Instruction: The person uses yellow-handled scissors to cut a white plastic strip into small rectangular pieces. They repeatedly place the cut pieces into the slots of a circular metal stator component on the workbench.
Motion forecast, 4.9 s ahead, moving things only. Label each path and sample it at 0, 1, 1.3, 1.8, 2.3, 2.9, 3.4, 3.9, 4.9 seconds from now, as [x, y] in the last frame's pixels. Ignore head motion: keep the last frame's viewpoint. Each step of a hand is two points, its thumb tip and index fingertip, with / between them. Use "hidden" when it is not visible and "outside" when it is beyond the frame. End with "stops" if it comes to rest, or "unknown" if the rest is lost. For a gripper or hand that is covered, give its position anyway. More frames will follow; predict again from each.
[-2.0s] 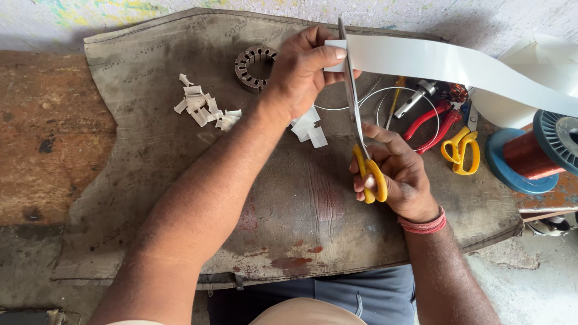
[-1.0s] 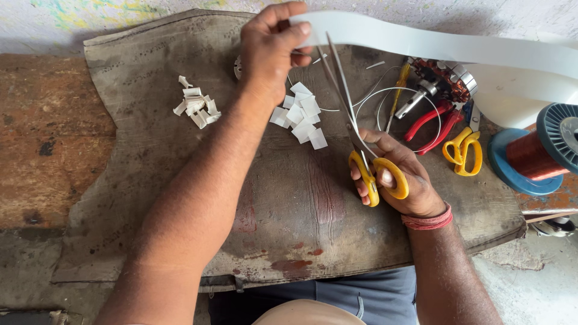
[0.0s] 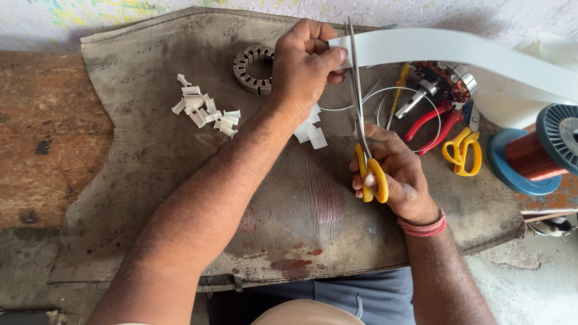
long white plastic strip: [456, 47] [454, 46] [454, 45] [452, 47] [455, 55] [451, 69] [451, 56] [446, 45] [459, 49]
left hand: [341, 48]/[336, 38] [343, 50]/[338, 39] [343, 50]/[338, 38] [342, 50]/[337, 38] [340, 49]/[338, 47] [342, 54]/[341, 51] [309, 40]/[307, 37] [316, 23]/[309, 23] [343, 54]/[342, 43]
right hand: [368, 175]/[363, 128] [370, 177]/[363, 127] [371, 177]/[364, 128] [368, 177]/[364, 130] [369, 179]/[363, 134] [380, 179]/[375, 131] [394, 176]/[365, 133] [390, 176]/[357, 135] [371, 169]/[363, 127]

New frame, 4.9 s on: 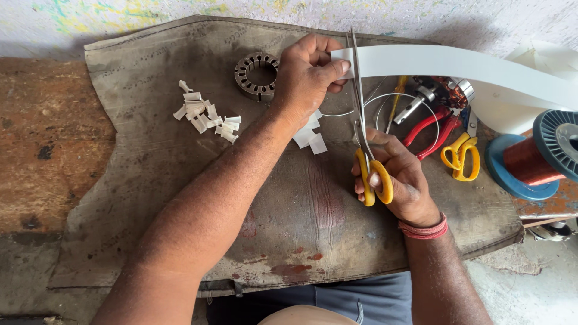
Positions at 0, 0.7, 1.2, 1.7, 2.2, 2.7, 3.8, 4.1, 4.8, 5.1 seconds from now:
large yellow-handled scissors: [360, 135] [361, 135] [360, 136] [359, 136] [359, 136] [359, 139] [367, 94] stops
long white plastic strip: [456, 61] [459, 61] [456, 59] [455, 60] [454, 65] [470, 133] stops
small white plastic rectangle: hidden hidden hidden hidden hidden [337, 65] [315, 39] [313, 40] [319, 45] [316, 41]
pile of flat white plastic pieces: [309, 132] [309, 132] [309, 132] [309, 132] [309, 132] [309, 132] [309, 132] [295, 110] [291, 111] [286, 111]
left hand: [343, 63]/[342, 51] [343, 63]/[342, 54] [344, 62]/[341, 53] [343, 61]/[342, 54] [342, 62]/[339, 55] [340, 63]/[337, 56] [309, 23]/[304, 20] [306, 27]/[304, 25] [311, 30]/[310, 31] [307, 27]/[307, 28]
right hand: [371, 175]/[363, 134] [370, 176]/[362, 134] [370, 177]/[362, 134] [366, 176]/[362, 134] [365, 177]/[363, 134] [364, 175]/[363, 137] [319, 120]/[321, 106] [316, 104]/[307, 98] [315, 128]/[288, 113] [327, 104]/[316, 78]

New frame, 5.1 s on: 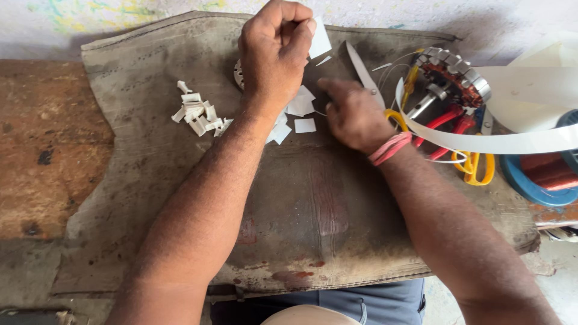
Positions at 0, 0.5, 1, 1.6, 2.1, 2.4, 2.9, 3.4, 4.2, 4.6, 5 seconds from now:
small white plastic rectangle: [320, 39] [319, 40] [324, 43] [310, 50] [306, 103] [317, 136] [326, 138] [326, 135] [325, 136] [324, 135] [326, 131]
pile of flat white plastic pieces: [291, 116] [291, 116] [275, 135] [253, 128] stops
thin white cord: [438, 162] [438, 162] [438, 162] [354, 75] [350, 84] [354, 87] stops
left hand: [310, 23]/[310, 24] [311, 22]/[310, 24] [316, 22]/[315, 26] [307, 28]/[308, 27] [302, 89]/[307, 86] [314, 125]/[317, 124] [322, 127]/[323, 109] [319, 126]/[315, 123] [317, 126]/[315, 129] [310, 129]/[313, 130] [310, 134]/[317, 128]
right hand: [333, 105]/[321, 77] [329, 121]/[318, 115] [289, 140]/[278, 119] [346, 92]/[344, 60] [360, 81]/[362, 53] [333, 133]/[333, 121] [331, 130]/[330, 123] [330, 131]/[334, 123] [329, 132]/[331, 129] [335, 134]/[334, 130] [346, 146]/[350, 130]

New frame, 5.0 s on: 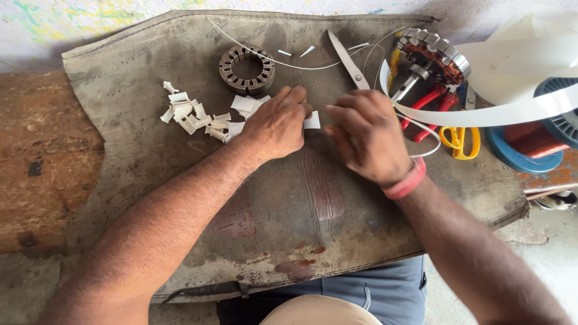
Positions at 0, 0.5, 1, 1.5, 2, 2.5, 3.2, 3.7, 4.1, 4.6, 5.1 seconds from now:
smaller yellow-handled scissors: [464, 131] [461, 136] [456, 160] [490, 219] [399, 148] [396, 129] [376, 127] stops
left hand: [296, 124]/[303, 118] [301, 125]/[297, 125] [302, 118]/[298, 122] [307, 113]/[297, 108] [313, 109]/[302, 112] [311, 115]/[298, 114] [306, 123]/[300, 119] [306, 132]/[298, 128] [308, 129]/[298, 128] stops
right hand: [330, 130]/[332, 113] [458, 135]/[466, 131] [449, 144]/[476, 137] [477, 215]/[467, 194] [365, 143]/[362, 126] [359, 115]/[373, 109] [321, 117]/[339, 113] [326, 113]/[342, 111] [322, 116]/[340, 115] [324, 112]/[339, 114] [326, 108]/[337, 110]

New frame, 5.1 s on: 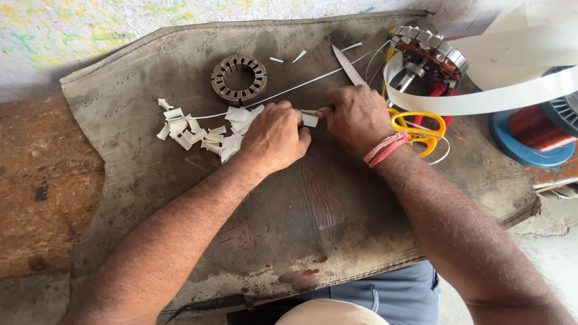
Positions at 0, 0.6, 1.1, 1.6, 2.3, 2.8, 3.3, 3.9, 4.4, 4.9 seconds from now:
smaller yellow-handled scissors: [375, 123] [375, 118] [372, 114] [366, 123] [370, 125] [372, 133] [358, 152] stops
small white plastic rectangle: [310, 119] [310, 110] [310, 110] [307, 109] [311, 107] [309, 109] [306, 107] [299, 68] [296, 73] [306, 73]
slotted metal stator ring: [238, 79] [238, 79] [238, 79] [238, 79] [238, 79] [238, 79] [238, 79] [242, 73] [240, 49] [293, 72]
left hand: [304, 132]/[295, 127] [308, 139]/[297, 130] [288, 106]/[307, 77] [285, 110]/[311, 79] [286, 117]/[306, 89] [286, 114]/[303, 96] [301, 114]/[304, 89] [268, 93]/[246, 64] [241, 38]/[225, 16] [289, 69]/[282, 52]
right hand: [320, 110]/[332, 111] [340, 105]/[334, 96] [337, 115]/[327, 105] [332, 127]/[314, 108] [333, 136]/[319, 117] [333, 142]/[320, 126] [324, 112]/[324, 99] [305, 68]/[302, 61] [308, 78]/[301, 69] [313, 77]/[311, 70]

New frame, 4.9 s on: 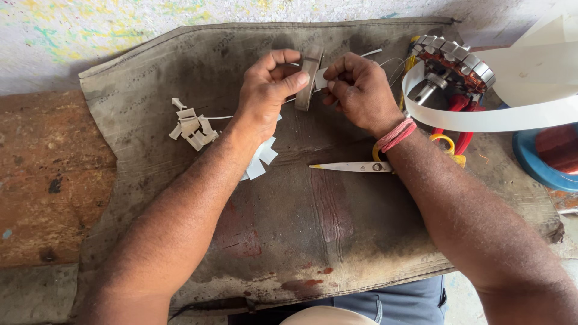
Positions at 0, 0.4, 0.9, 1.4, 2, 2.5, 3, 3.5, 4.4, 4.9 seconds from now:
smaller yellow-handled scissors: [377, 167] [377, 167] [377, 167] [377, 167] [377, 167] [377, 167] [377, 167] [377, 167] [377, 172] [415, 113]
small white plastic rectangle: [322, 79] [319, 85] [305, 87] [306, 88] [304, 87] [306, 85] stops
slotted metal stator ring: [308, 79] [309, 83] [312, 88] [314, 90] [313, 88] stops
left hand: [304, 75]/[298, 58] [307, 91]/[299, 49] [295, 67]/[290, 54] [303, 90]/[296, 86] [300, 89]/[295, 92] [306, 90]/[296, 94] [300, 90]/[292, 91] [301, 90]/[294, 91] stops
right hand: [329, 84]/[327, 77] [322, 83]/[323, 79] [318, 89]/[322, 87] [319, 85]/[326, 79] [324, 90]/[321, 78] [327, 93]/[328, 78] [333, 89]/[335, 71] [331, 85]/[332, 71] [383, 183]/[380, 163] [412, 112]/[411, 99]

